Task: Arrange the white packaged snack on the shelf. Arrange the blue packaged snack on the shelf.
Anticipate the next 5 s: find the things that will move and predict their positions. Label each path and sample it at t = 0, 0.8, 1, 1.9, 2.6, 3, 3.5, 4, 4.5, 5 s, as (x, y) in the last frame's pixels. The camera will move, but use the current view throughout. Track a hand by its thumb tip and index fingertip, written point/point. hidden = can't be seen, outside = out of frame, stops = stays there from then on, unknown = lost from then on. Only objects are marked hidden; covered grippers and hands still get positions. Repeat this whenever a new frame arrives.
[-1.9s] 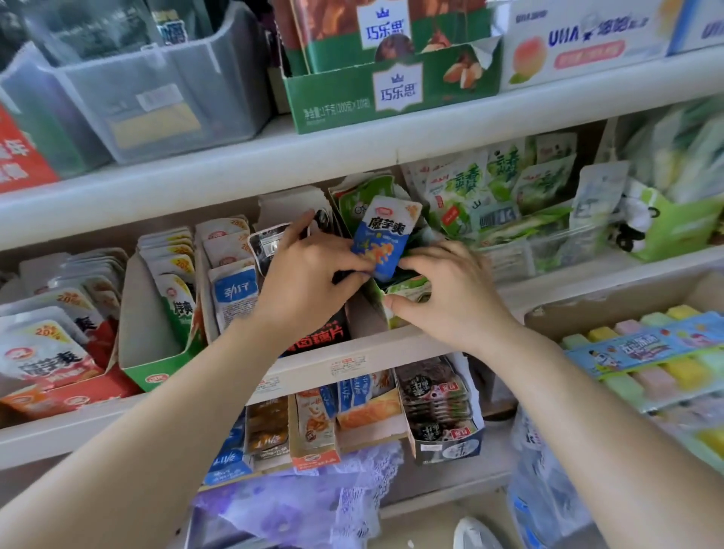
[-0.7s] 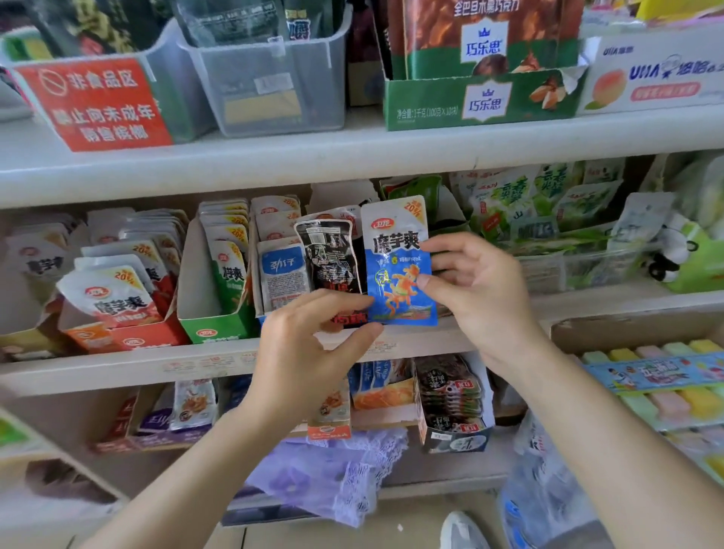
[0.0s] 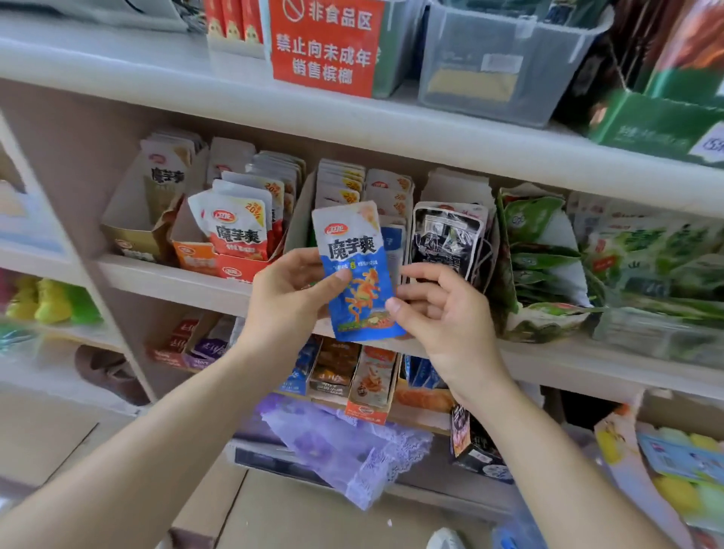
blue and white konjac snack pouch: (356, 272) (373, 245) (374, 245) (381, 241) stops
single blue and white fish snack packet: hidden hidden hidden hidden hidden hidden hidden (374, 367) (376, 364) (395, 359)
left hand: (346, 273)/(338, 262) (372, 257)/(373, 229) (385, 285)/(380, 284) (428, 330)/(440, 293) (428, 348)/(441, 290) (416, 359)/(440, 298) (324, 454)/(336, 442) (344, 444)/(354, 428) (373, 384)/(357, 360) (417, 368)/(387, 356)
right hand: (390, 301)/(401, 274) (402, 326)/(398, 287) (410, 329)/(403, 293) (547, 354)/(565, 292) (515, 325)/(522, 281) (514, 348)/(525, 291) (490, 416)/(481, 397) (384, 437)/(386, 385) (397, 443)/(390, 398) (424, 441)/(405, 429)

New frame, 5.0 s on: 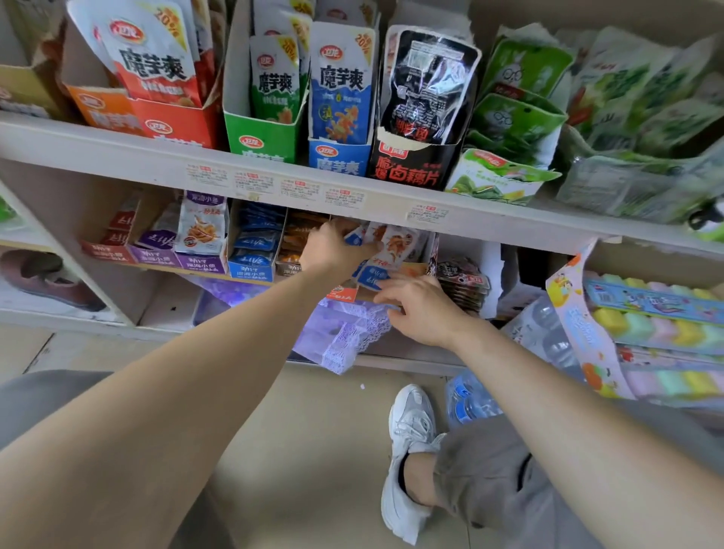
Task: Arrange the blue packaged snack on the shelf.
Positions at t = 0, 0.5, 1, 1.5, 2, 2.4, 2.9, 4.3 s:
bunch of blue and white fish snack packets: (387, 256) (374, 260) (349, 290) (327, 316) (302, 325) (251, 340) (310, 294) (260, 234)
single blue and white fish snack packet: (362, 235) (352, 246) (351, 249) (316, 259) (268, 262) (186, 285) (172, 266) (176, 212)
left hand: (385, 241)/(353, 235) (361, 250)/(347, 239) (334, 288)/(326, 280) (314, 292)/(310, 301) (279, 312)/(276, 302) (206, 285)/(206, 281) (178, 274)/(162, 253) (238, 278)/(230, 234)
right hand: (392, 307)/(374, 300) (377, 291)/(389, 251) (348, 291)/(355, 278) (324, 312)/(330, 284) (295, 333)/(296, 300) (260, 350)/(248, 322) (309, 301)/(307, 284) (246, 233)/(262, 206)

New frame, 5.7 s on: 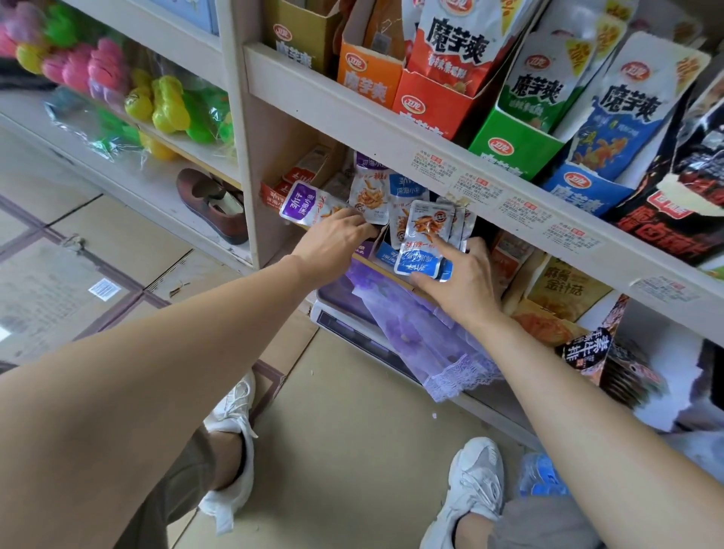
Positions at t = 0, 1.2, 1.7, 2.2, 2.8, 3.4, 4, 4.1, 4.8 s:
bunch of blue and white fish snack packets: (428, 239) (408, 228) (407, 231) (418, 222) (432, 245) (458, 267) (477, 274) (473, 275) (480, 271)
single blue and white fish snack packet: (403, 204) (403, 204) (403, 204) (403, 204) (382, 226) (415, 245) (418, 248) (423, 243) (431, 221)
purple and white fish snack packet: (315, 207) (348, 202) (365, 211) (377, 193) stops
small blue snack display box: (388, 251) (388, 251) (388, 251) (388, 251) (390, 277) (407, 270) stops
left hand: (342, 239)/(364, 229) (360, 273)/(368, 231) (379, 258)/(370, 217) (357, 273)/(378, 237) (377, 290)/(384, 279) (393, 256)/(402, 230) (413, 258)/(408, 239) (432, 275)/(422, 248) (383, 225)/(404, 212)
right hand: (412, 275)/(435, 234) (389, 266)/(417, 218) (390, 279)/(413, 233) (410, 258)/(425, 225) (427, 297)/(439, 248) (467, 298)/(471, 269) (484, 288)/(491, 269) (482, 293)/(488, 272) (487, 289)/(493, 267)

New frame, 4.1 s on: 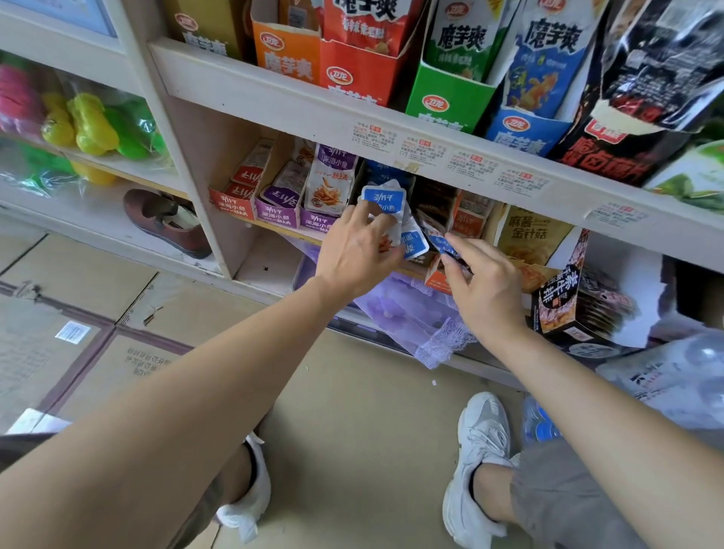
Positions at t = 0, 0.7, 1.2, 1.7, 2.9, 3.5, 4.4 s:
bunch of blue and white fish snack packets: (439, 239) (444, 234) (442, 236) (384, 208) (418, 217) (436, 227) (441, 284)
single blue and white fish snack packet: (382, 217) (384, 193) (377, 198) (367, 190) (362, 210) (368, 214) (375, 216)
left hand: (400, 248)/(385, 223) (340, 207)/(358, 189) (355, 230)/(364, 231) (335, 263)/(351, 240) (374, 243)/(345, 241) (352, 232)/(341, 224) (374, 227)/(358, 175)
right hand: (451, 255)/(453, 233) (454, 250)/(456, 227) (453, 259)/(455, 233) (418, 232)/(400, 205) (439, 246)/(441, 219) (461, 244)/(457, 222) (469, 273)/(464, 267)

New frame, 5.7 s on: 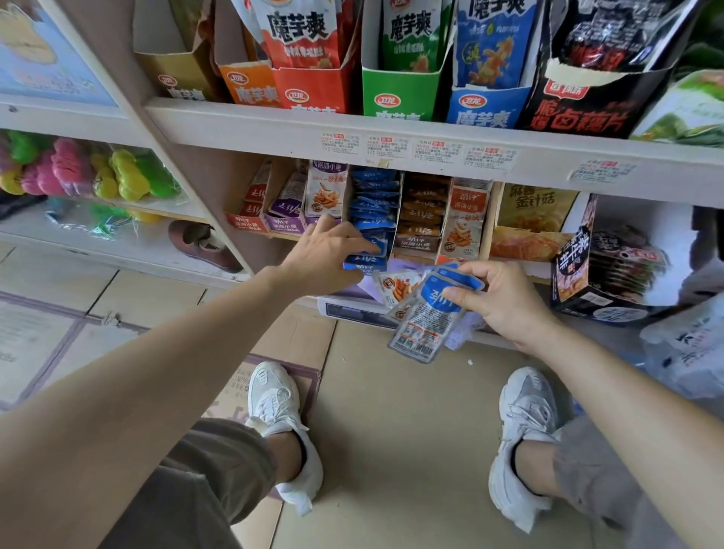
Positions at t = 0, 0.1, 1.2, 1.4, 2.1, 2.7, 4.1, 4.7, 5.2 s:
bunch of blue and white fish snack packets: (428, 308) (428, 308) (439, 281) (438, 281) (438, 272) (427, 277) (415, 241) (383, 230) (378, 223)
single blue and white fish snack packet: (366, 251) (369, 246) (372, 228) (369, 224) (371, 208) (355, 226) (357, 233) (343, 208) (346, 201)
small blue snack display box: (370, 230) (370, 230) (370, 230) (370, 230) (370, 230) (359, 269) (371, 272) stops
left hand: (359, 269)/(375, 246) (365, 259)/(383, 240) (373, 203)/(346, 228) (370, 247)/(374, 201) (342, 237)/(358, 198) (342, 284)/(346, 211) (357, 249)/(351, 239) (346, 238)/(354, 235) (386, 242)/(346, 199)
right hand: (446, 292)/(442, 280) (446, 292)/(442, 280) (459, 266)/(455, 252) (457, 266)/(455, 249) (458, 257)/(455, 241) (446, 258)/(441, 246) (431, 218)/(426, 208) (399, 209)/(397, 195) (388, 220)/(393, 191)

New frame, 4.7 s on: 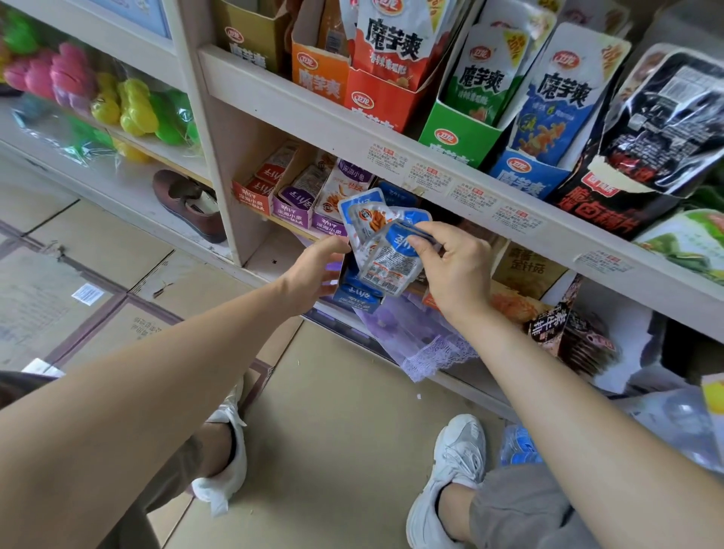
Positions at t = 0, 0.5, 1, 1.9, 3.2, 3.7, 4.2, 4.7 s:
bunch of blue and white fish snack packets: (395, 251) (389, 243) (391, 245) (395, 252) (383, 253) (380, 246) (382, 239) (371, 270)
single blue and white fish snack packet: (364, 218) (366, 213) (371, 210) (380, 212) (392, 211) (397, 204) (408, 204) hidden
small blue snack display box: (361, 283) (366, 286) (366, 286) (366, 286) (366, 286) (366, 281) (359, 286) (339, 313)
left hand: (355, 248)/(359, 246) (393, 263)/(364, 210) (388, 268)/(365, 215) (360, 220)/(372, 232) (368, 270)/(353, 221) (369, 262)/(356, 258) (356, 262)/(360, 266) (338, 290)/(334, 298)
right hand: (417, 237)/(418, 223) (401, 243)/(413, 218) (396, 260)/(424, 228) (392, 262)/(426, 213) (377, 267)/(418, 208) (381, 258)/(400, 204) (383, 257)/(401, 232) (386, 275)/(398, 226)

